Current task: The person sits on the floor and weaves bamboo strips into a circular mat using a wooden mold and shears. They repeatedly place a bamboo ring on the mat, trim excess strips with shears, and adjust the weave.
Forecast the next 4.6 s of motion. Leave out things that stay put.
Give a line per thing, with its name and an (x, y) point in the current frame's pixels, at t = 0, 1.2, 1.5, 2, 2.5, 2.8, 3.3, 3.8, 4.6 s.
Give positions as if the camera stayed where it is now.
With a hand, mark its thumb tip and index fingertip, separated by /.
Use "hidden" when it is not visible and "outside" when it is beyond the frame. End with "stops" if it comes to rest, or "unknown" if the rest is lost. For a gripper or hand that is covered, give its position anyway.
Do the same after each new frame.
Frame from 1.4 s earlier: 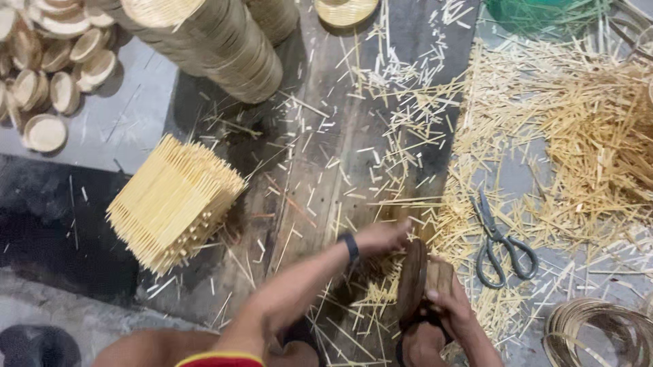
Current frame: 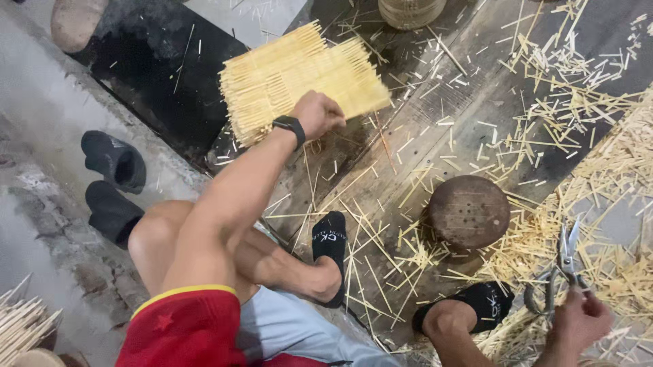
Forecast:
metal shears with gray handles: (563, 267) (581, 299) stops
woven bamboo mat: (339, 82) (475, 223) (489, 225) (483, 224) (487, 233) stops
woven bamboo mat: (332, 84) (440, 135) (426, 132) stops
thin bamboo ring: hidden hidden hidden hidden hidden outside outside (523, 343) (505, 266)
left hand: (342, 118)/(340, 114) (418, 174)/(420, 158) (425, 165)/(419, 144) (435, 202)/(428, 188) (424, 178)/(406, 145) (438, 179)/(429, 148) (649, 316)/(579, 354) (541, 247)/(550, 277) (494, 177)/(477, 196)
right hand: (577, 285)/(583, 296) (499, 252)/(513, 241) (506, 254)/(520, 243) (499, 250)/(512, 242) outside outside outside (595, 330)/(608, 315) (598, 300)/(572, 290)

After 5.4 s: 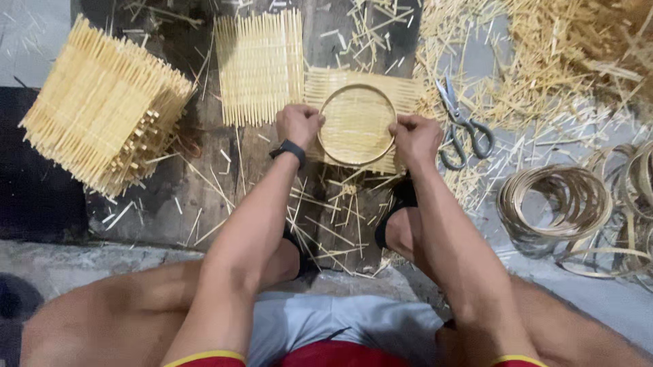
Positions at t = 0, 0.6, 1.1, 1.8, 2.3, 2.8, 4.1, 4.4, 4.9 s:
round wooden mold with block handle: hidden hidden hidden hidden hidden (384, 118) (362, 123) stops
metal shears with gray handles: (467, 126) (467, 126) (467, 126) (467, 126) (467, 126) (467, 126) (427, 144) (424, 148) (419, 134)
woven bamboo mat: (358, 121) (358, 121) (358, 121) (387, 116) (366, 133) (395, 99) (364, 92) stops
thin bamboo ring: (357, 124) (357, 126) (358, 129) (374, 126) (364, 135) (392, 98) (360, 123) (359, 120) (363, 122)
left hand: (320, 117)/(316, 114) (323, 117)/(317, 114) (325, 116)/(318, 109) (366, 94)/(369, 91) (367, 87)/(359, 89) (384, 109)/(382, 81) (362, 148)/(357, 103) (368, 146)/(360, 106) (384, 143)/(369, 109)
right hand: (394, 126)/(399, 118) (397, 124)/(401, 117) (397, 127)/(403, 119) (347, 172)/(352, 128) (384, 88)/(382, 104) (511, 107)/(512, 107) (400, 157)/(402, 168) (402, 166)/(417, 174) (418, 148)/(438, 143)

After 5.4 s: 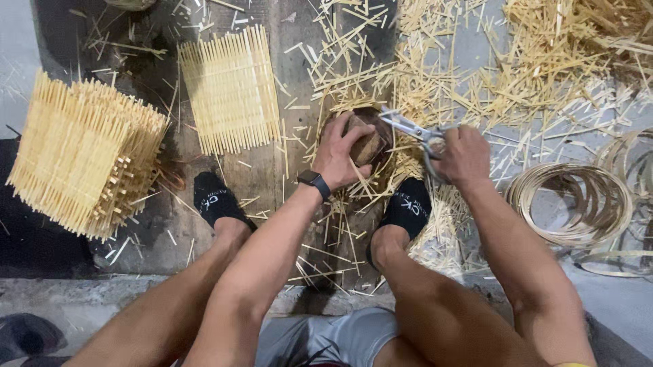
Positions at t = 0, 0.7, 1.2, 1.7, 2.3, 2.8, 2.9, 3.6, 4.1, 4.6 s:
round wooden mold with block handle: (360, 140) (355, 136) (362, 139) (361, 143) (359, 144) (364, 151) (361, 152) (358, 145) (363, 153) (357, 155)
metal shears with gray handles: (423, 137) (416, 132) (423, 138) (421, 140) (413, 143) (409, 136) (410, 139) (418, 135) (413, 140) (464, 131)
thin bamboo ring: (357, 139) (354, 138) (358, 139) (358, 143) (355, 142) (360, 148) (358, 149) (355, 146) (359, 152) (357, 155)
left hand: (366, 169)/(371, 128) (375, 159)/(336, 116) (367, 170)/(354, 113) (379, 165)/(355, 121) (377, 167)/(362, 126) (366, 181)/(372, 133) (365, 180)/(368, 130) (370, 171)/(364, 123) (362, 181)/(379, 139) (350, 126)/(342, 112)
right hand: (423, 154)/(450, 143) (427, 147)/(446, 137) (429, 153)/(450, 148) (429, 149)/(449, 145) (415, 164)/(443, 153) (419, 156)/(440, 144) (423, 153)/(439, 144) (421, 154)/(445, 142) (418, 159)/(444, 146) (449, 154)/(478, 146)

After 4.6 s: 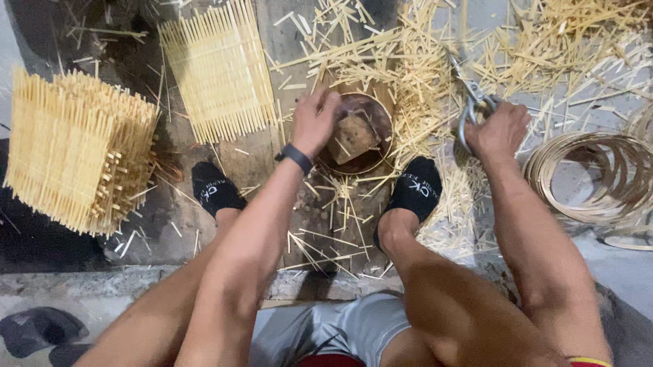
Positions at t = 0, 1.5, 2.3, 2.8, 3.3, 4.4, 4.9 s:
round wooden mold with block handle: (355, 134) (366, 126) (387, 142) (420, 157) (394, 156) hidden hidden
woven bamboo mat: hidden hidden (375, 111) (312, 68) hidden hidden hidden
woven bamboo mat: (217, 70) (217, 70) (217, 70) (217, 70) (217, 70) (326, 93) (352, 127)
thin bamboo ring: (355, 134) (367, 129) (373, 127) (312, 68) hidden hidden hidden
left hand: (346, 102)/(337, 86) (335, 147)/(343, 145) (348, 125)/(350, 112) (270, 63)/(271, 65) (356, 85)/(351, 110) (299, 151)/(322, 135) (307, 132)/(291, 117)
right hand: (459, 124)/(492, 113) (398, 145)/(399, 152) (395, 152)/(396, 134) (442, 160)/(426, 146) (416, 163)/(405, 140) (427, 120)/(402, 120) (390, 142)/(392, 128)

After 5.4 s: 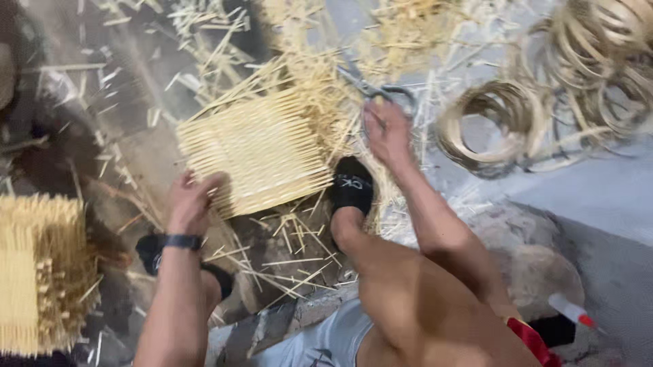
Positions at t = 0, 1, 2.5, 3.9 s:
thin bamboo ring: hidden hidden (240, 185) (259, 151)
left hand: (215, 177)/(206, 166) (148, 181)/(131, 175) (162, 153)/(179, 165) (221, 160)/(214, 156)
right hand: (369, 120)/(370, 113) (529, 116)/(533, 117) (271, 119)/(270, 140) (294, 134)/(295, 124)

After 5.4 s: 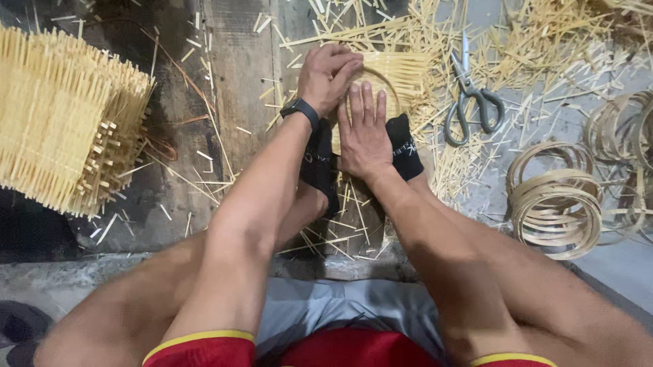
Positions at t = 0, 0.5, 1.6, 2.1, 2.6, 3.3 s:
round wooden mold with block handle: hidden hidden hidden hidden (370, 100) (386, 125)
metal shears with gray handles: (469, 95) (469, 95) (469, 95) (469, 95) (469, 95) (466, 138)
woven bamboo mat: (369, 97) (371, 93) (364, 98) (350, 112) (397, 119) (405, 88)
thin bamboo ring: (365, 106) (366, 103) (362, 106) (348, 115) (372, 109) (384, 126)
left hand: (356, 66)/(357, 58) (359, 70)/(361, 56) (357, 63)/(358, 57) (353, 57)/(344, 66) (366, 129)/(374, 128) (393, 147)/(397, 106)
right hand: (339, 151)/(345, 96) (335, 147)/(347, 101) (352, 126)/(367, 82) (375, 65)/(373, 92) (560, 133)/(570, 134) (460, 164)/(467, 157)

